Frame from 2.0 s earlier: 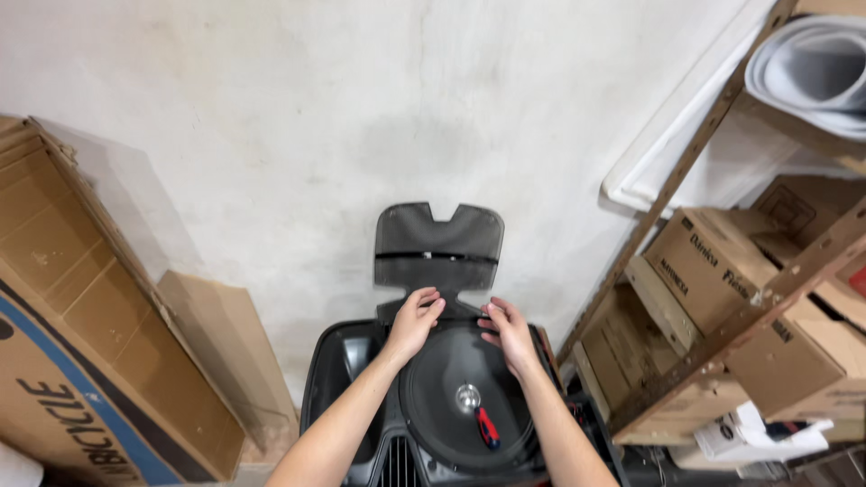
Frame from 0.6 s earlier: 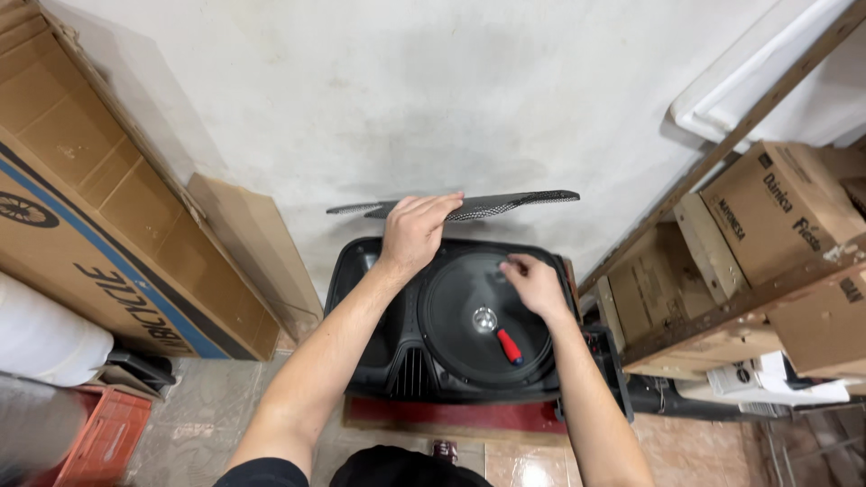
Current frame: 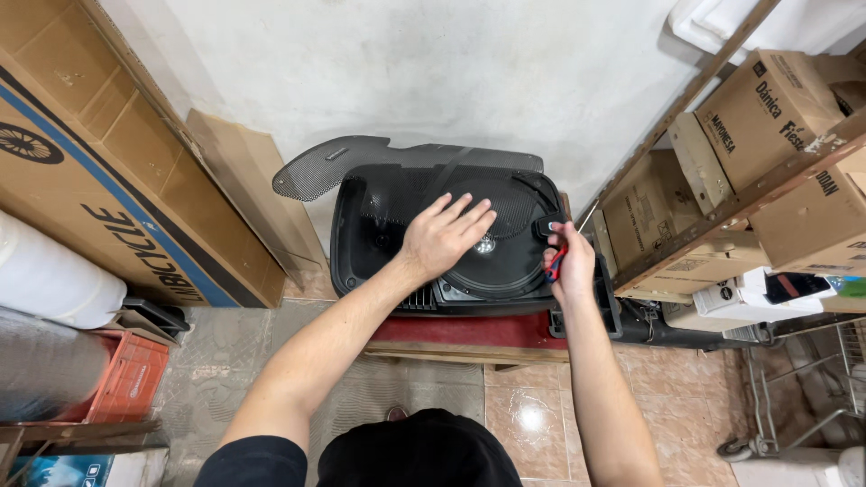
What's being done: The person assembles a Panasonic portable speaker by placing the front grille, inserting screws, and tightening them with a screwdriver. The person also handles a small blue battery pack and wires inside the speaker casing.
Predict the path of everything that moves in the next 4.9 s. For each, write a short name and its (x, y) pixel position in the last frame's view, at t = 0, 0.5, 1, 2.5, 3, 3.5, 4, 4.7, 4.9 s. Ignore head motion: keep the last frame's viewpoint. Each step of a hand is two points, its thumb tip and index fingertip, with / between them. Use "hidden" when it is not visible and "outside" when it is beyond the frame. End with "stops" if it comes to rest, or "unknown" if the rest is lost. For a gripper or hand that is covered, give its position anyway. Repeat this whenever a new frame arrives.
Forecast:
black mesh speaker grille: (419, 189) (448, 226) (452, 226) (445, 234) stops
red and blue screwdriver: (562, 254) (577, 253) (560, 257) (557, 267) (559, 279) (528, 262) (506, 237) (495, 241) (497, 241)
left hand: (483, 228)/(494, 214) (519, 283)/(530, 265) (355, 231)/(321, 219) (359, 262)/(330, 239) (369, 270)/(340, 241) (394, 252)/(379, 222) (420, 216)/(406, 194) (408, 178)/(385, 162) (403, 181)/(384, 163)
right hand: (563, 227)/(552, 231) (551, 255)/(557, 244) (535, 260)/(550, 247) (546, 267)/(560, 257) (534, 286)/(563, 256) (524, 265)/(538, 248) (496, 249)/(496, 229) (472, 258)/(481, 242) (473, 257)/(482, 240)

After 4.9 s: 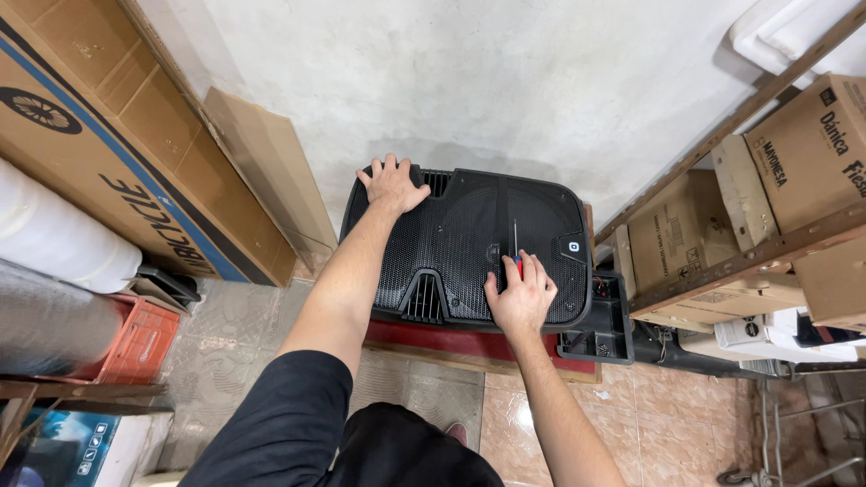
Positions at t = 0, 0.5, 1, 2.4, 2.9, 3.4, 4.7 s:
left hand: (427, 186)/(408, 164) (424, 191)/(405, 168) (425, 193)/(406, 173) (420, 254)/(402, 220) (423, 252)/(408, 217) (424, 256)/(408, 221) (533, 278)/(538, 259)
right hand: (492, 275)/(503, 258) (492, 276)/(505, 260) (492, 277)/(505, 260) (492, 276)/(509, 253) (494, 276)/(511, 255) (510, 286)/(510, 265) (604, 303)/(599, 300)

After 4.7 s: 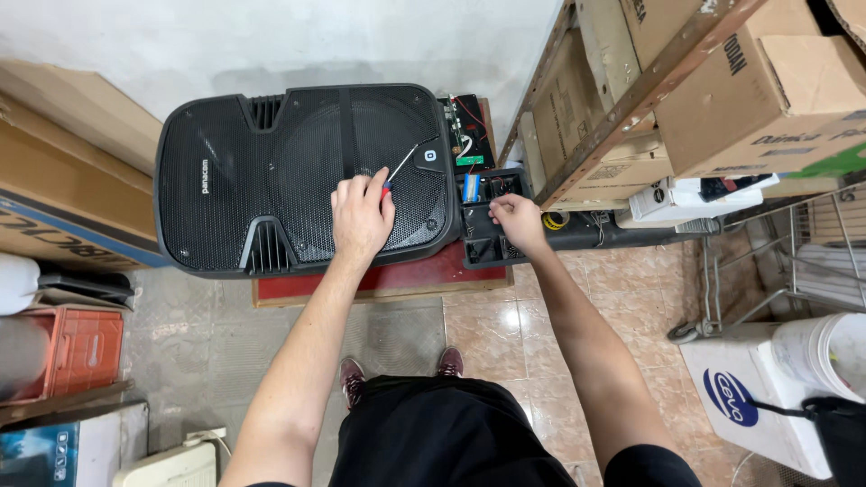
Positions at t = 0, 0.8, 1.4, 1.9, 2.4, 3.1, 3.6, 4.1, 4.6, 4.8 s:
handful of small screws: hidden hidden hidden hidden hidden hidden (493, 209) (485, 191) (445, 222) (443, 227)
left hand: (386, 195)/(385, 172) (387, 191)/(386, 170) (387, 190)/(385, 170) (385, 190)/(385, 170) (386, 188)/(385, 168) (385, 190)/(383, 171) (385, 191)/(377, 167) (402, 194)/(386, 171) (429, 187)/(461, 187) (437, 197)/(459, 199)
right hand: (490, 202)/(487, 201) (491, 213)/(490, 212) (473, 219)/(464, 210) (477, 223)/(469, 214) (468, 230)/(468, 221) (475, 214)/(475, 211) (489, 203)/(488, 198) (481, 187)/(482, 181) (454, 212)/(444, 210) (466, 197)/(463, 184)

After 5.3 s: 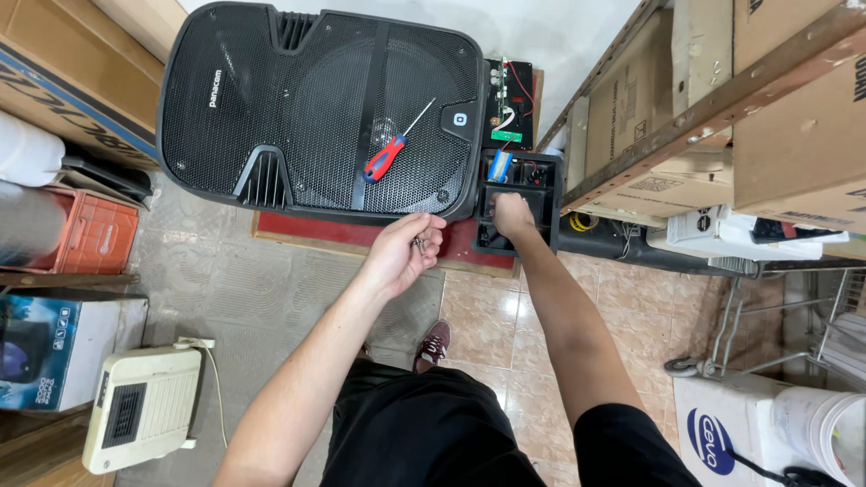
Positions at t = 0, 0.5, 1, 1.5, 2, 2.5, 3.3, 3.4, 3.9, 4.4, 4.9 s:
handful of small screws: (419, 243) (407, 245) (412, 246) (446, 241) (434, 215) hidden hidden hidden hidden hidden hidden
small metal screw: hidden hidden hidden hidden hidden (415, 187) (482, 64) (482, 54) (471, 46) stops
left hand: (428, 215)/(445, 219) (416, 220)/(429, 225) (422, 221)/(436, 225) (454, 205)/(474, 218) (442, 188)/(456, 189) (339, 137)/(363, 136) (442, 55)/(450, 45) (449, 52)/(457, 43) (444, 53)/(452, 50) stops
right hand: (496, 213)/(492, 206) (489, 210)/(488, 204) (495, 209)/(494, 207) (500, 194)/(502, 184) (429, 210)/(424, 202) (419, 188)/(416, 178) (487, 71)/(489, 61) (487, 63)/(490, 51) (477, 50)/(478, 42) (474, 51)/(472, 49) (473, 56)/(475, 49)

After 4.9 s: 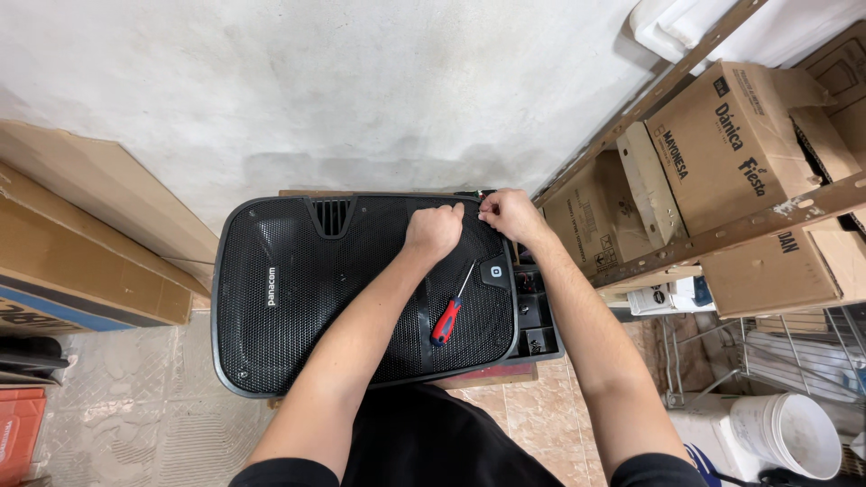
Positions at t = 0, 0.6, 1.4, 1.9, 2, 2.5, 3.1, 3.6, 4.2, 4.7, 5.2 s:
small metal screw: hidden hidden hidden (367, 238) (369, 235) (373, 209) (365, 206) (363, 211) (368, 205) stops
small metal screw: hidden hidden hidden hidden hidden hidden hidden hidden (322, 305) (382, 302) (331, 298)
left hand: (453, 218)/(456, 214) (417, 206)/(419, 213) (390, 247)/(388, 254) (371, 250)/(359, 250) (372, 248)/(360, 247) (376, 243)/(362, 244) (374, 241)/(361, 245) (311, 241)/(323, 237) (315, 281)/(335, 291) (353, 303)/(364, 312) (303, 317)/(302, 313)
right hand: (481, 217)/(481, 211) (475, 217)/(476, 211) (408, 220)/(407, 214) (366, 246)/(364, 234) (367, 243)/(365, 230) (374, 213)/(372, 208) (367, 208)/(362, 204) (360, 217)/(366, 201) (324, 312)/(319, 297) (387, 308)/(378, 297) (336, 303)/(329, 292)

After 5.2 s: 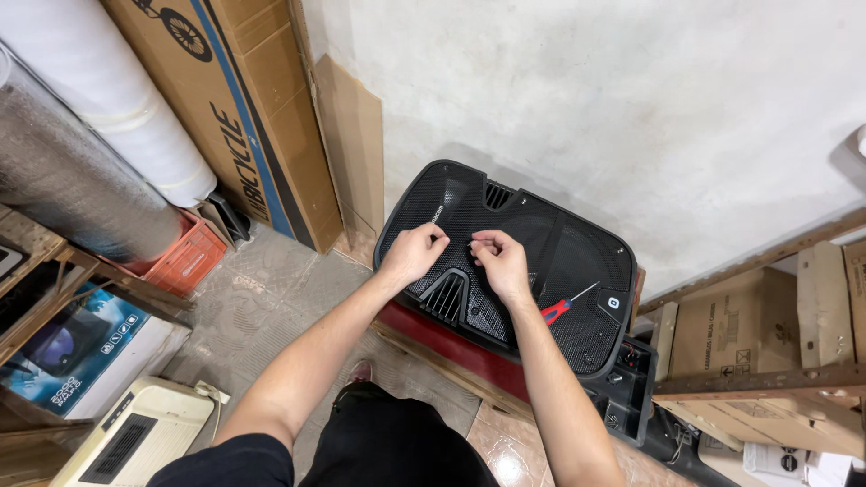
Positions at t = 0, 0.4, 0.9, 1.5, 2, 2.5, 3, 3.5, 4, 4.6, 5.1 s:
small metal screw: (472, 241) (459, 212) (446, 166) (435, 152) (431, 150) (431, 153) (430, 152) (430, 151) (395, 135) stops
small metal screw: hidden hidden hidden hidden hidden hidden hidden hidden hidden (402, 206) (391, 250)
left hand: (447, 243)/(446, 242) (428, 198)/(427, 183) (439, 189)/(439, 172) (437, 190)/(439, 171) (438, 190)/(440, 171) (437, 191)/(437, 170) (437, 192)/(438, 171) (425, 170)/(430, 171) (420, 157)/(442, 186) (413, 194)/(420, 208) (389, 247)/(405, 222)
right hand: (474, 246)/(473, 237) (464, 219)/(464, 211) (456, 180)/(458, 174) (450, 168)/(449, 163) (448, 167)/(449, 162) (445, 171)/(448, 166) (443, 170)/(448, 167) (445, 167)/(452, 162) (410, 191)/(411, 179) (404, 210)/(408, 205) (389, 254)/(389, 249)

